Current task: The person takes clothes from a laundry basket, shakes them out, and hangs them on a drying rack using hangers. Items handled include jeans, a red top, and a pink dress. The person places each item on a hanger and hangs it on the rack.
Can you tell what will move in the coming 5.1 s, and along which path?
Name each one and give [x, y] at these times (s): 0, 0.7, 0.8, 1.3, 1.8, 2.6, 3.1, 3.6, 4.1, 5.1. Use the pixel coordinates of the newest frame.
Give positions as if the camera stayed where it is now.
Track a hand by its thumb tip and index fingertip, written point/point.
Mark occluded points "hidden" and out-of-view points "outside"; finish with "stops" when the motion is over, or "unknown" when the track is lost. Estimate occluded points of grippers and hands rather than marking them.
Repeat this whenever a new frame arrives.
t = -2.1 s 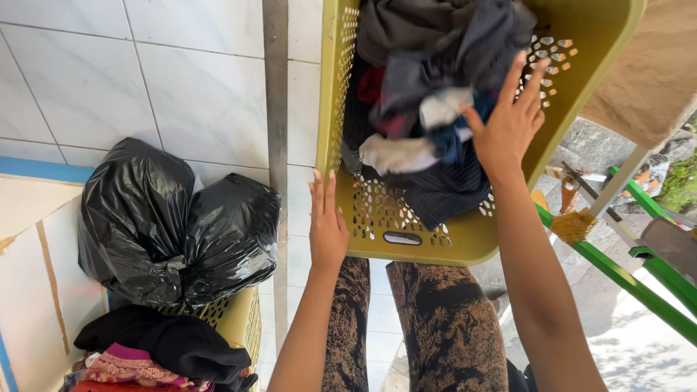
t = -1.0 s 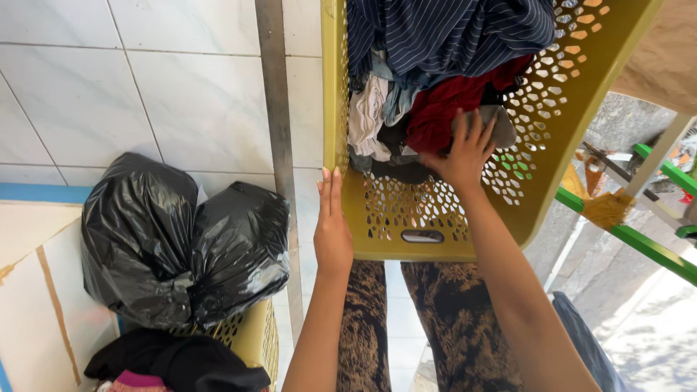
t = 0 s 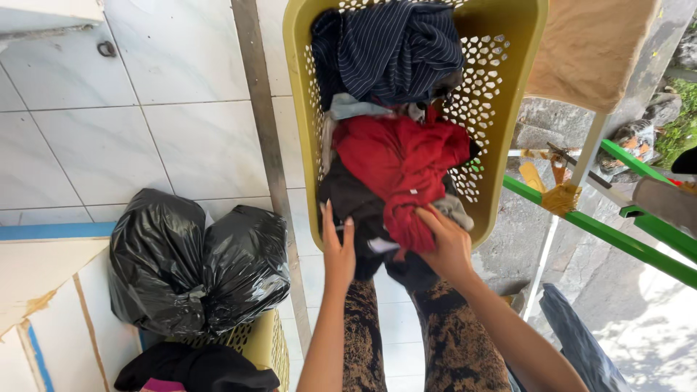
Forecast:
red top: [401, 166] [390, 134] [388, 131] [351, 220] [391, 320] hidden outside outside outside hidden
black garment: [362, 216] [353, 144] stops
left hand: [350, 219]/[327, 199] [352, 216]/[341, 202] [356, 219]/[347, 205] [364, 246]/[348, 223] outside unknown
right hand: [411, 246]/[419, 209] [378, 161]/[423, 116] [374, 160]/[417, 124] [381, 290]/[378, 279] outside/[399, 369] unknown

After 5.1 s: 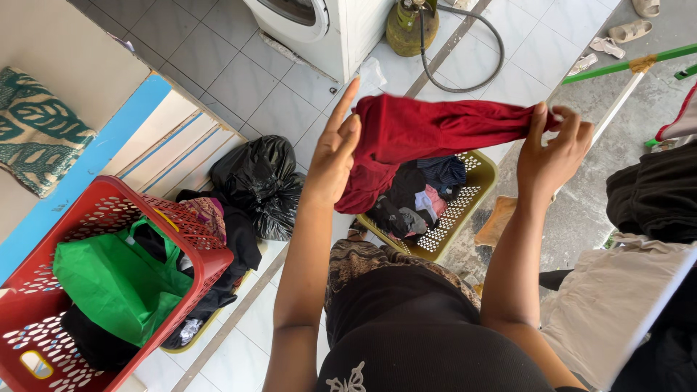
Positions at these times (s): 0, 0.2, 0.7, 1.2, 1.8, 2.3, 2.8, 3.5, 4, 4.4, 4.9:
red top: [408, 136] [415, 143] [432, 158] [373, 146] [434, 160] [430, 187] [410, 184] [397, 159] [390, 177] [388, 152] [304, 160]
left hand: [356, 122]/[355, 89] [416, 148]/[414, 84] [387, 176]/[371, 162] [430, 179]/[446, 143] [415, 191]/[413, 157] [422, 195]/[428, 161] [411, 159]/[422, 146] [323, 141]/[336, 134] [391, 138]/[404, 130] [359, 124]/[373, 114] [280, 130]/[286, 114]
right hand: [529, 112]/[549, 96] [431, 172]/[455, 129] [479, 136]/[473, 130] [455, 171]/[457, 122] [455, 169]/[460, 139] [455, 164]/[460, 139] [471, 147]/[463, 150] [546, 134]/[528, 134] [572, 131]/[605, 93] outside [334, 147]/[320, 126]

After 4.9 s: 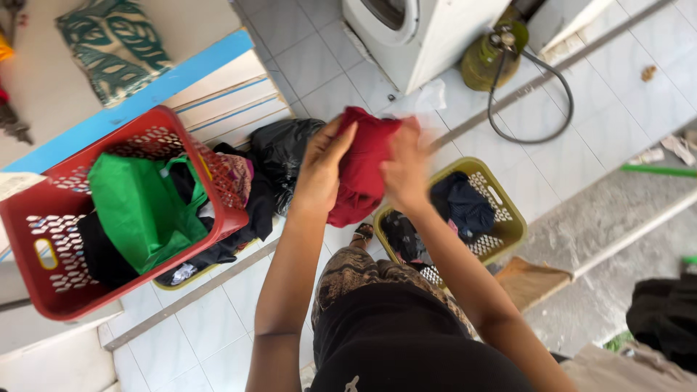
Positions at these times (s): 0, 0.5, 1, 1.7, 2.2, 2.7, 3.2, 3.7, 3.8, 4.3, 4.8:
red top: [363, 163] [289, 154] [289, 130] [300, 138] [319, 143] [370, 140] [381, 167] [366, 177] [367, 178] [390, 174] [408, 171]
left hand: [352, 128]/[362, 115] [264, 126]/[273, 112] [239, 133]/[255, 113] [266, 105]/[282, 99] [233, 93]/[248, 90] [308, 144]/[304, 117] [315, 121]/[319, 121] [298, 126]/[315, 119] [298, 128]/[315, 121] [363, 151]/[361, 150] [385, 169]/[399, 141]
right hand: [394, 160]/[387, 135] [454, 164]/[511, 116] [376, 163]/[372, 137] [378, 193]/[384, 180] [404, 124]/[402, 126] [469, 118]/[460, 119] [502, 137]/[483, 142] [465, 192]/[467, 182] [470, 191]/[470, 183] [483, 176]/[490, 154] [425, 181]/[422, 148]

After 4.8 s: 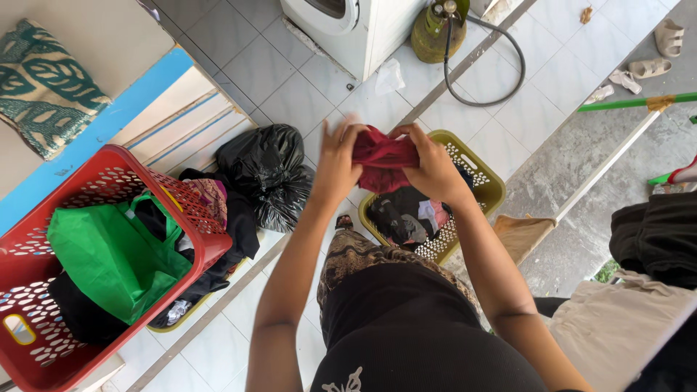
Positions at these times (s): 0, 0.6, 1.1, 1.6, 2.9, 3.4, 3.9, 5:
red top: [383, 159] [366, 166] [355, 151] [365, 184] [351, 121] [382, 146] [397, 148] [321, 158]
left hand: [359, 162]/[367, 130] [383, 185]/[368, 145] [382, 177]/[363, 151] [367, 177]/[352, 163] [290, 162]/[305, 153] [309, 175]/[318, 179] [323, 178]/[320, 169] [353, 151]/[335, 121]
right hand: [403, 166]/[392, 133] [400, 142]/[395, 115] [378, 140]/[384, 113] [371, 151]/[365, 126] [411, 142]/[422, 96] [440, 81]/[432, 61] [435, 144]/[420, 101] [365, 180]/[368, 159]

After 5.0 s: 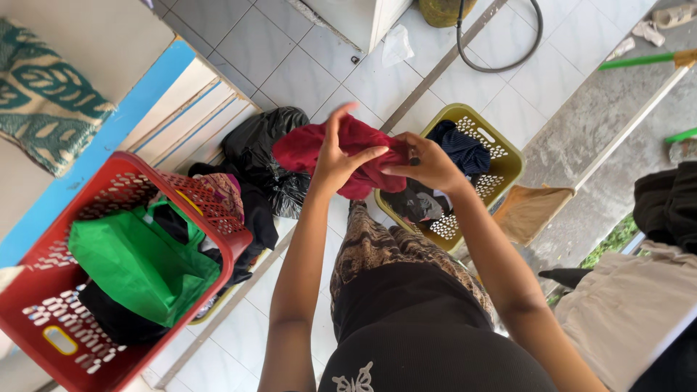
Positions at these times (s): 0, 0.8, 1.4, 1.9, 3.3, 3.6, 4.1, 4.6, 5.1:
red top: [343, 152] [461, 207] outside outside outside outside outside outside outside
left hand: [381, 145]/[358, 113] [406, 193]/[421, 178] [456, 390]/[464, 376] outside outside outside outside outside outside
right hand: [389, 171]/[390, 147] [502, 245]/[522, 233] outside outside outside outside outside outside outside

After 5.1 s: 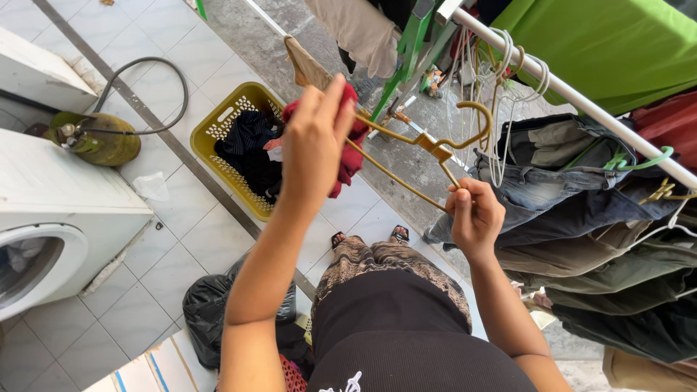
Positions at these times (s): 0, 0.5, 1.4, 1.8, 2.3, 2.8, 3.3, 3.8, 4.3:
red top: [340, 147] [327, 157] [325, 150] [331, 146] [294, 188] [307, 173] [328, 175] [329, 170] [340, 164]
gold clothes hanger: [419, 156] [383, 147] [379, 134] [386, 90] [355, 124] [330, 137] [331, 139] [339, 138] [345, 135]
left hand: [349, 105]/[341, 78] [315, 95]/[304, 76] [317, 120]/[316, 104] [303, 110]/[307, 95] [284, 146]/[285, 126] [268, 165]/[272, 146] [265, 167]/[275, 149] [265, 167]/[278, 147] [288, 163]/[293, 148]
right hand: [461, 190]/[457, 189] [429, 176]/[428, 174] [439, 141]/[440, 141] [450, 115]/[452, 106] [358, 128]/[354, 127] [356, 148]/[352, 143] [401, 141]/[396, 138] [408, 139]/[403, 134] [379, 168]/[395, 138]

